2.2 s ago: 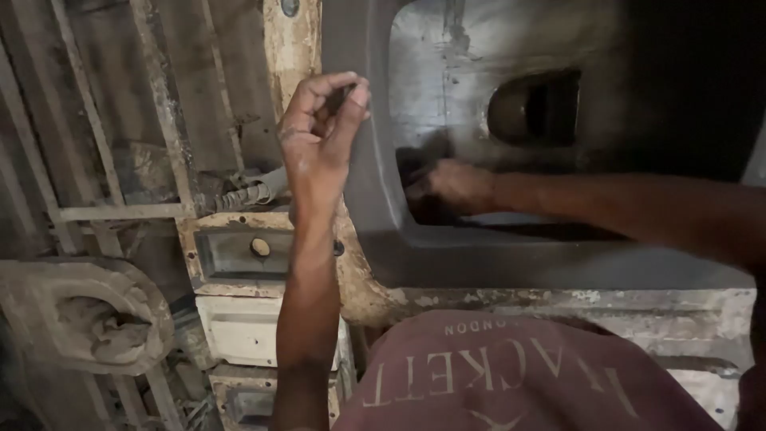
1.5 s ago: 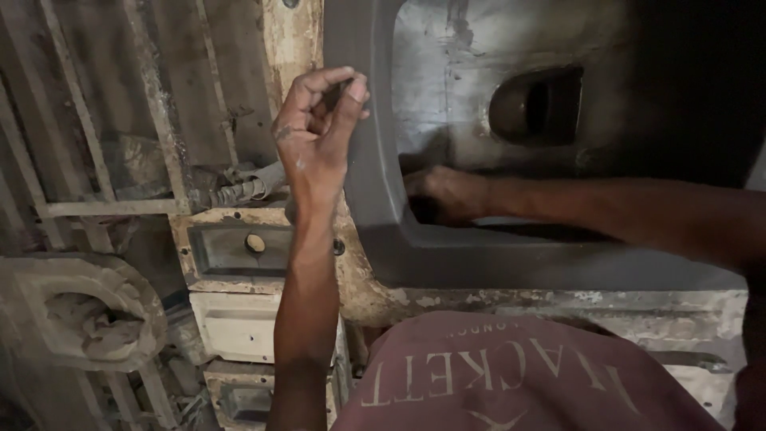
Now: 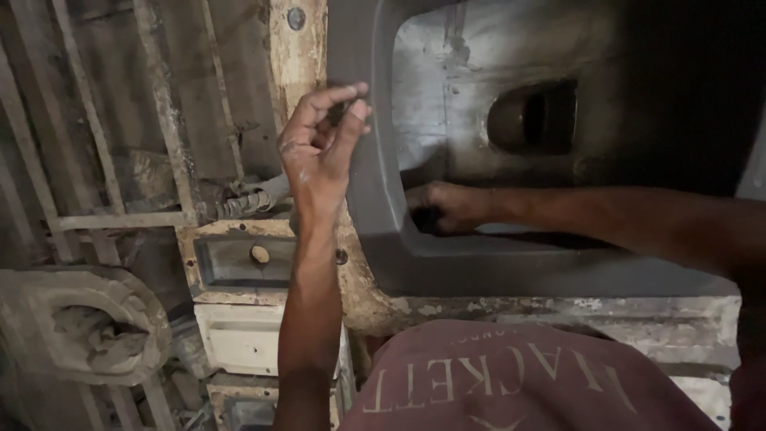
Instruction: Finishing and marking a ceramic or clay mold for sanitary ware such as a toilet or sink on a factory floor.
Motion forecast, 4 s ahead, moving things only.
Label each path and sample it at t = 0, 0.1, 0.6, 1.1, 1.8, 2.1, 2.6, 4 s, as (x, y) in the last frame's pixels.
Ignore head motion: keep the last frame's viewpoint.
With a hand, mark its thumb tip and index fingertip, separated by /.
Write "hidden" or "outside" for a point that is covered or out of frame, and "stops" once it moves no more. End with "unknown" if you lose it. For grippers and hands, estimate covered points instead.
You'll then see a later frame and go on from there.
short metal punch with yellow handle: hidden hidden hidden (469, 127) outside outside outside outside
left hand: (360, 109)/(352, 94) (356, 111)/(351, 96) (372, 110)/(372, 97) (476, 140)/(467, 118) outside outside outside outside
right hand: (433, 230)/(404, 224) (437, 224)/(398, 216) (457, 203)/(429, 192) (486, 149)/(485, 128) outside outside outside outside

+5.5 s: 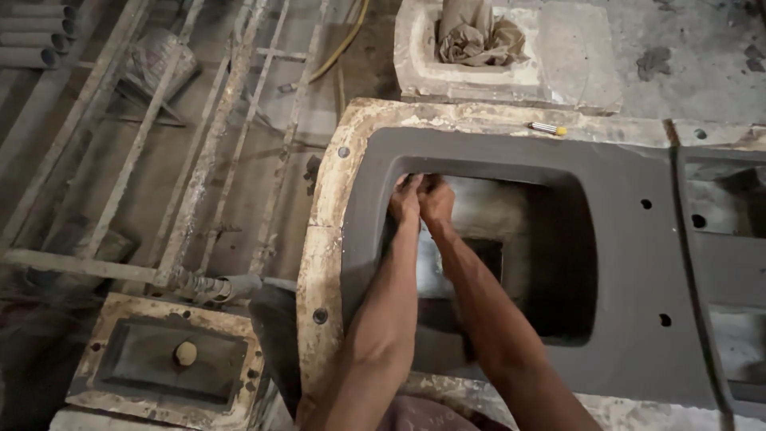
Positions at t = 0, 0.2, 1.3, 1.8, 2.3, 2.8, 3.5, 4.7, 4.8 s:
left hand: (419, 174)/(409, 173) (418, 175)/(411, 172) (399, 178)/(398, 188) (417, 176)/(414, 174) (415, 174)/(410, 171) (416, 173)/(408, 171) (419, 189)/(414, 182) (433, 201)/(431, 195) (439, 197)/(436, 193)
right hand: (420, 179)/(422, 180) (422, 176)/(425, 181) (431, 218)/(435, 218) (409, 192)/(411, 188) (412, 182)/(417, 187) (414, 173)/(416, 174) (413, 202)/(421, 207) (425, 217)/(428, 222) (423, 211)/(426, 215)

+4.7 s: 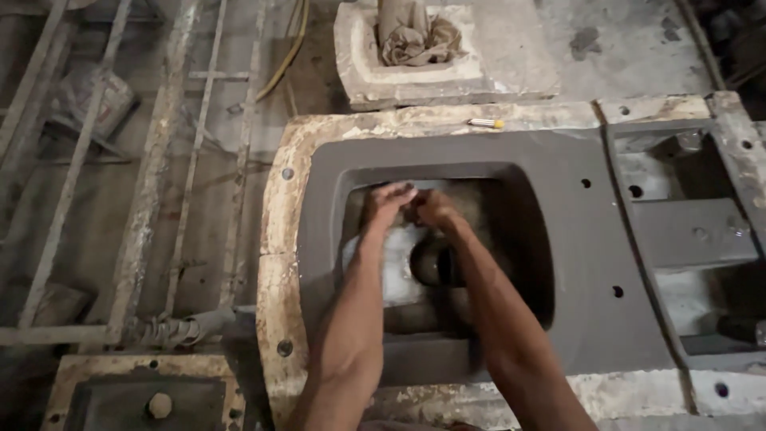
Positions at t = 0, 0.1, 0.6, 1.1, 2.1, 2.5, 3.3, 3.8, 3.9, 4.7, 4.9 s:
left hand: (412, 193)/(409, 188) (417, 187)/(413, 185) (416, 181)/(410, 184) (414, 185)/(407, 188) (412, 188)/(409, 182) (407, 195)/(404, 194) (420, 179)/(415, 182) (420, 178)/(415, 174) (421, 175)/(414, 172) (421, 177)/(416, 170) (421, 197)/(421, 192)
right hand: (406, 210)/(408, 214) (403, 204)/(407, 207) (411, 199)/(415, 200) (411, 195)/(413, 195) (402, 200)/(411, 207) (405, 203)/(412, 206) (412, 195)/(420, 195) (422, 183)/(423, 185) (419, 183)/(422, 182) (424, 182)/(427, 180) (414, 209)/(422, 213)

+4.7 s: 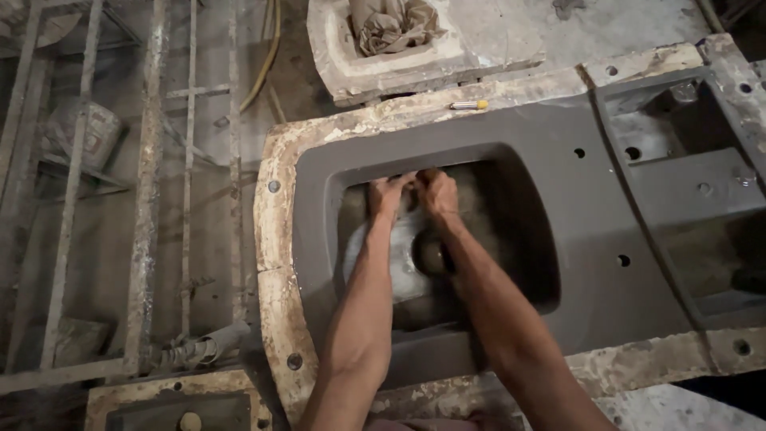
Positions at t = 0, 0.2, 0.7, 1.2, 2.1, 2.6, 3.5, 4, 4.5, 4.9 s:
left hand: (413, 173)/(408, 166) (417, 193)/(416, 188) (416, 187)/(413, 177) (407, 187)/(405, 181) (420, 183)/(414, 180) (422, 183)/(415, 177) (424, 192)/(419, 187) (412, 204)/(414, 200) (430, 194)/(421, 185) (429, 188)/(424, 189)
right hand: (417, 178)/(420, 175) (411, 206)/(420, 209) (410, 202)/(422, 202) (411, 200)/(418, 199) (419, 195)/(421, 196) (421, 190)/(425, 187) (419, 204)/(431, 209) (424, 213)/(432, 209) (421, 207)/(425, 198) (428, 200)/(431, 203)

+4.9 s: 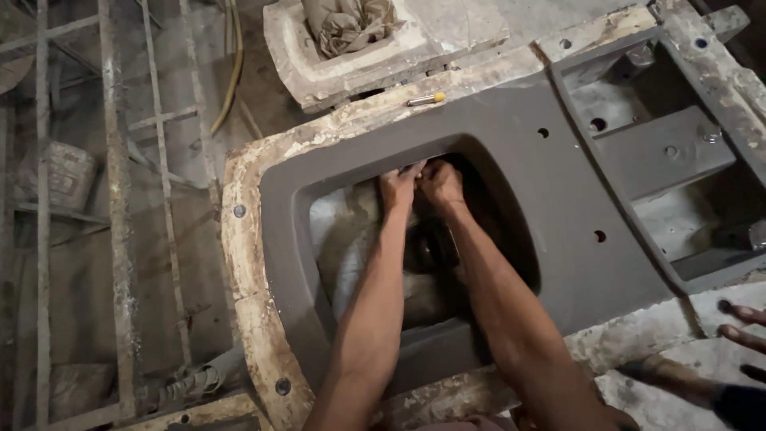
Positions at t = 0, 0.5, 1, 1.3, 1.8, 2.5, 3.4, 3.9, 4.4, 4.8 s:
left hand: (423, 160)/(418, 161) (423, 160)/(419, 161) (424, 161)/(419, 158) (425, 159)/(420, 152) (426, 184)/(425, 180) (427, 179)/(420, 178) (422, 177)/(417, 175) (427, 176)/(421, 175) (439, 181)/(429, 170) (423, 208)/(435, 207)
right hand: (423, 172)/(427, 175) (427, 166)/(427, 170) (425, 168)/(433, 171) (427, 164)/(430, 158) (424, 198)/(429, 198) (418, 196)/(425, 187) (424, 186)/(431, 188) (432, 180)/(437, 184) (438, 189)/(447, 186) (433, 233)/(444, 236)

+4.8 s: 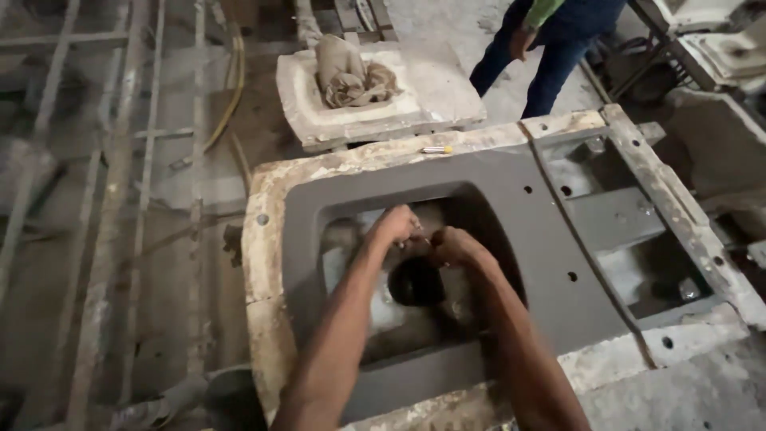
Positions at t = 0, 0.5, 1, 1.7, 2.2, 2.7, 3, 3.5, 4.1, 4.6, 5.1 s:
thin metal punch with red handle: (425, 241) (430, 260) hidden hidden hidden hidden hidden hidden hidden hidden (520, 299)
left hand: (411, 230)/(421, 230) (355, 177)/(362, 170) (304, 207)/(281, 177) (557, 277)/(558, 268) (544, 257)/(534, 243) (537, 254)/(527, 244) (535, 255)/(528, 252) (538, 254)/(527, 247) (544, 255)/(533, 247) (535, 253)/(528, 250) (520, 275)/(519, 281)
right hand: (424, 250)/(432, 254) (420, 257)/(423, 261) (425, 315)/(427, 318) (541, 287)/(550, 286) (536, 261)/(546, 264) (542, 255)/(547, 255) (544, 256)/(548, 256) (545, 257)/(550, 265) (552, 254)/(554, 262) (547, 263)/(547, 264) (525, 311)/(526, 313)

